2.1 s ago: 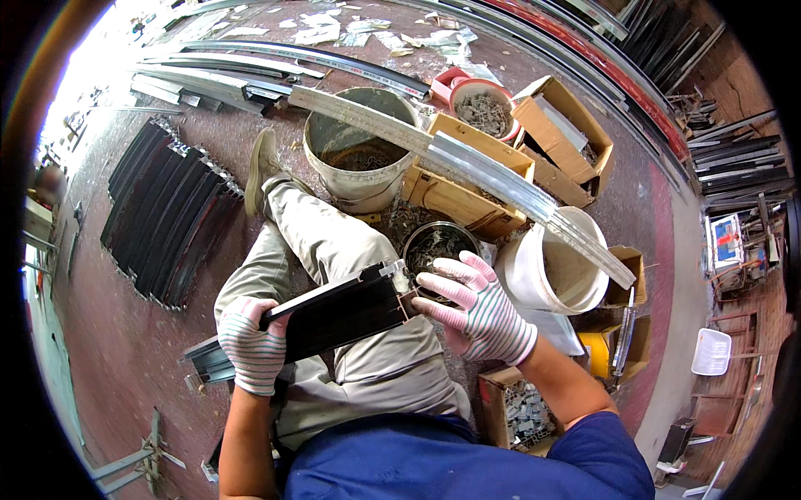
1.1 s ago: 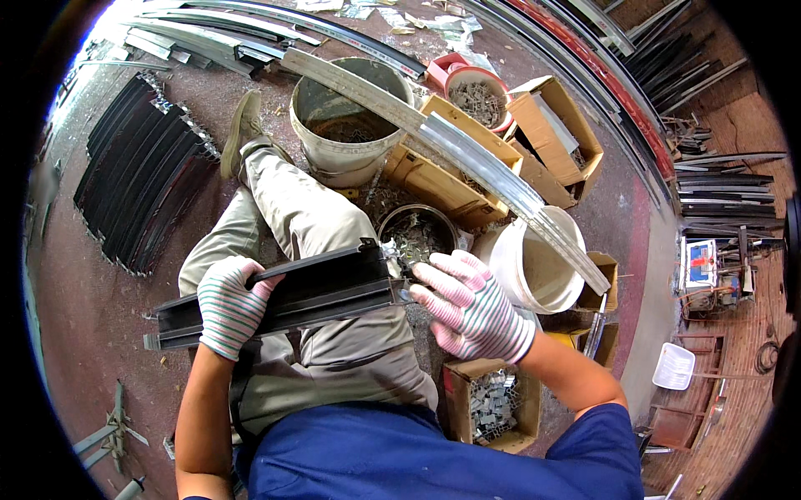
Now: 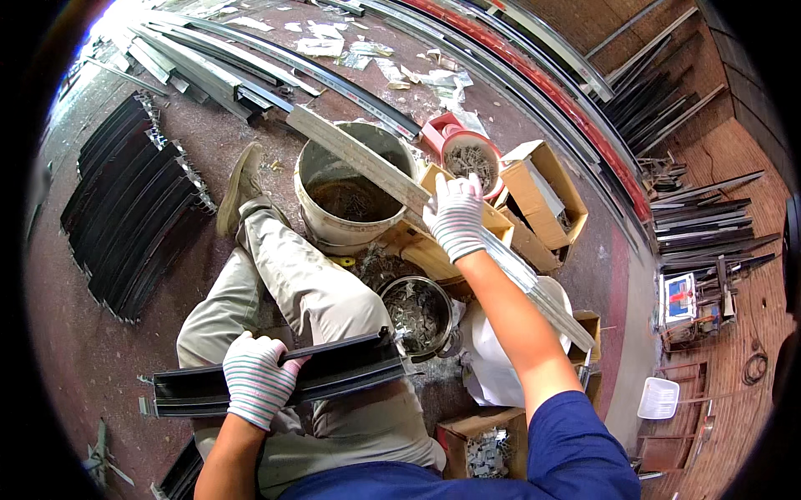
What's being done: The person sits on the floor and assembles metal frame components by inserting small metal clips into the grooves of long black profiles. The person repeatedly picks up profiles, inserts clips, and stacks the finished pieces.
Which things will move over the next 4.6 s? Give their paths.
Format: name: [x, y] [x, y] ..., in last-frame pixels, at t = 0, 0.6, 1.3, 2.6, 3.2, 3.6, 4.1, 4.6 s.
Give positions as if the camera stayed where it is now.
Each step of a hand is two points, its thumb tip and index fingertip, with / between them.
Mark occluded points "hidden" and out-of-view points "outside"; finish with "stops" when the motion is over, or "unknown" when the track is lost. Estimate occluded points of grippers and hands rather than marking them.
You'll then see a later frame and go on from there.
long black metal profile: [290, 377] [299, 371] [318, 370] [320, 361] stops
small flat silver metal plate: hidden [497, 264] [439, 350] hidden hidden hidden hidden hidden
small metal clip: hidden hidden hidden hidden hidden [434, 331] [440, 349] [431, 354]
left hand: [303, 360]/[281, 362] [305, 352]/[282, 355] [320, 349]/[302, 351] [318, 341]/[295, 345] stops
right hand: [428, 207]/[442, 176] [511, 264]/[505, 250] [458, 346]/[450, 320] [427, 325]/[426, 321] [400, 330]/[405, 325] [437, 328]/[437, 320] [444, 351]/[445, 341] [441, 358]/[437, 346]

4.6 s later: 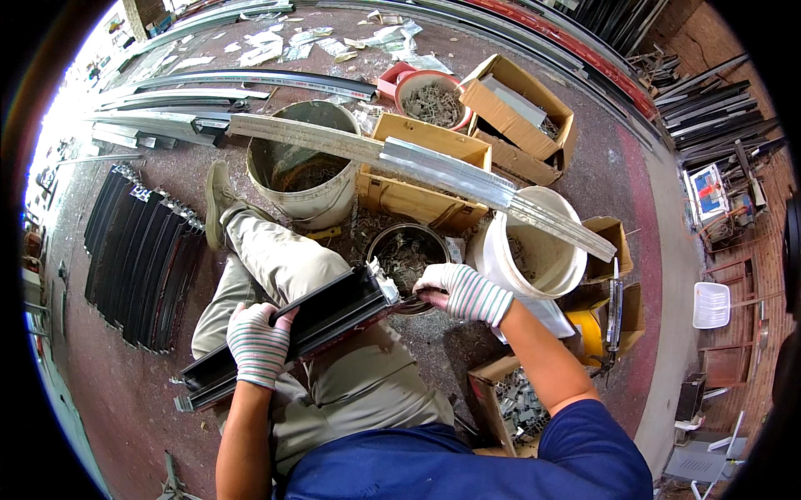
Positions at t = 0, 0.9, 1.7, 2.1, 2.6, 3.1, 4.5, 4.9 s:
long black metal profile: [298, 329] [301, 331] [231, 361] [145, 397] [206, 450] [224, 450] hidden [221, 455]
long black metal profile: hidden hidden [176, 289] [176, 289] [176, 289] [176, 289] [164, 294] [136, 324]
left hand: [293, 311]/[277, 320] [293, 310]/[275, 319] [270, 295]/[260, 311] [150, 365]/[150, 381] [211, 433]/[209, 439] [233, 435]/[227, 434] [154, 297]/[150, 296] [145, 339]/[145, 344]
right hand: [423, 299]/[416, 288] [415, 306]/[406, 297] [418, 288]/[421, 254] [399, 262]/[402, 229] [384, 247]/[385, 214] [377, 243]/[378, 208] [341, 284]/[343, 245] [349, 279]/[351, 243]

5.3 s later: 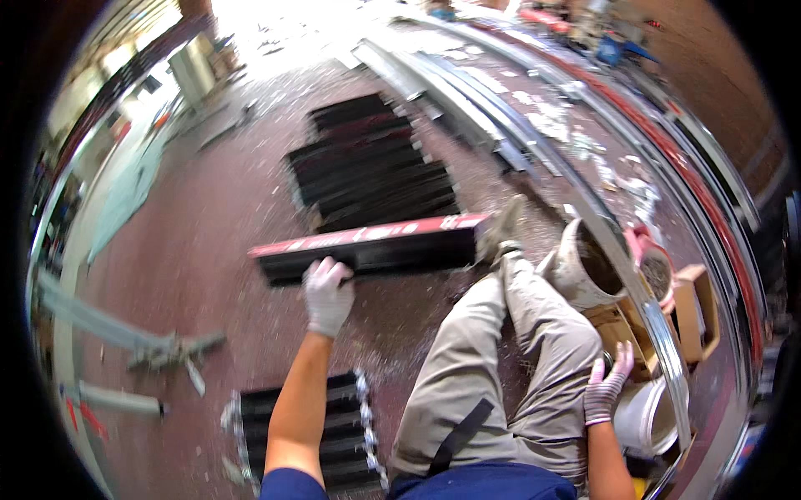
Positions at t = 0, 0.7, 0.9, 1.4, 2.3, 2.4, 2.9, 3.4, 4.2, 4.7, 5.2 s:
long black metal profile: [369, 249] [414, 301] [434, 328] [510, 345] [528, 371] [527, 371] [529, 370] [535, 369] [558, 373] stops
small metal clip: hidden hidden hidden hidden hidden hidden [591, 390] [598, 385] [601, 411] [603, 411] [628, 396]
small dark metal clip: hidden hidden hidden hidden hidden hidden hidden hidden [597, 411] [595, 421] [620, 397]
left hand: [353, 280]/[349, 277] [411, 328]/[410, 320] [447, 349]/[441, 341] [486, 375]/[488, 368] [494, 394]/[500, 387] [494, 394]/[501, 387] [497, 394]/[503, 388] [506, 394]/[509, 386] [594, 411]/[586, 412] [590, 419]/[583, 419] [617, 406]/[609, 399]
right hand: [604, 363]/[623, 346] [622, 352]/[638, 339] [623, 358]/[638, 346] [602, 374]/[614, 364] [561, 402]/[560, 399] [562, 400]/[562, 398] [590, 391]/[591, 386] [596, 387]/[596, 389] [600, 418]/[598, 413] [608, 416]/[605, 412] [628, 405]/[631, 393]

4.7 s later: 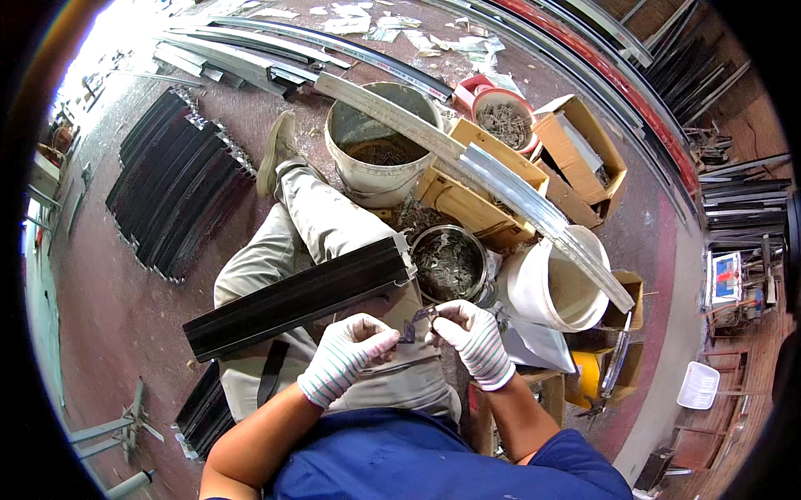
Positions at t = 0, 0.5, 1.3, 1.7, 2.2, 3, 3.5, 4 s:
small metal clip: [424, 314] [475, 275] [431, 284] [416, 302] [416, 304] hidden hidden hidden
small dark metal clip: [408, 334] [429, 292] hidden hidden hidden hidden hidden hidden
left hand: [394, 335]/[390, 336] [421, 309]/[418, 298] [309, 330]/[296, 267] [311, 338]/[301, 280] stops
right hand: [435, 319]/[431, 313] [480, 287]/[481, 269] [442, 286]/[444, 275] [428, 306]/[429, 295] [432, 311]/[425, 300] [496, 251]/[501, 239] [548, 242]/[568, 220] [562, 228]/[566, 229]

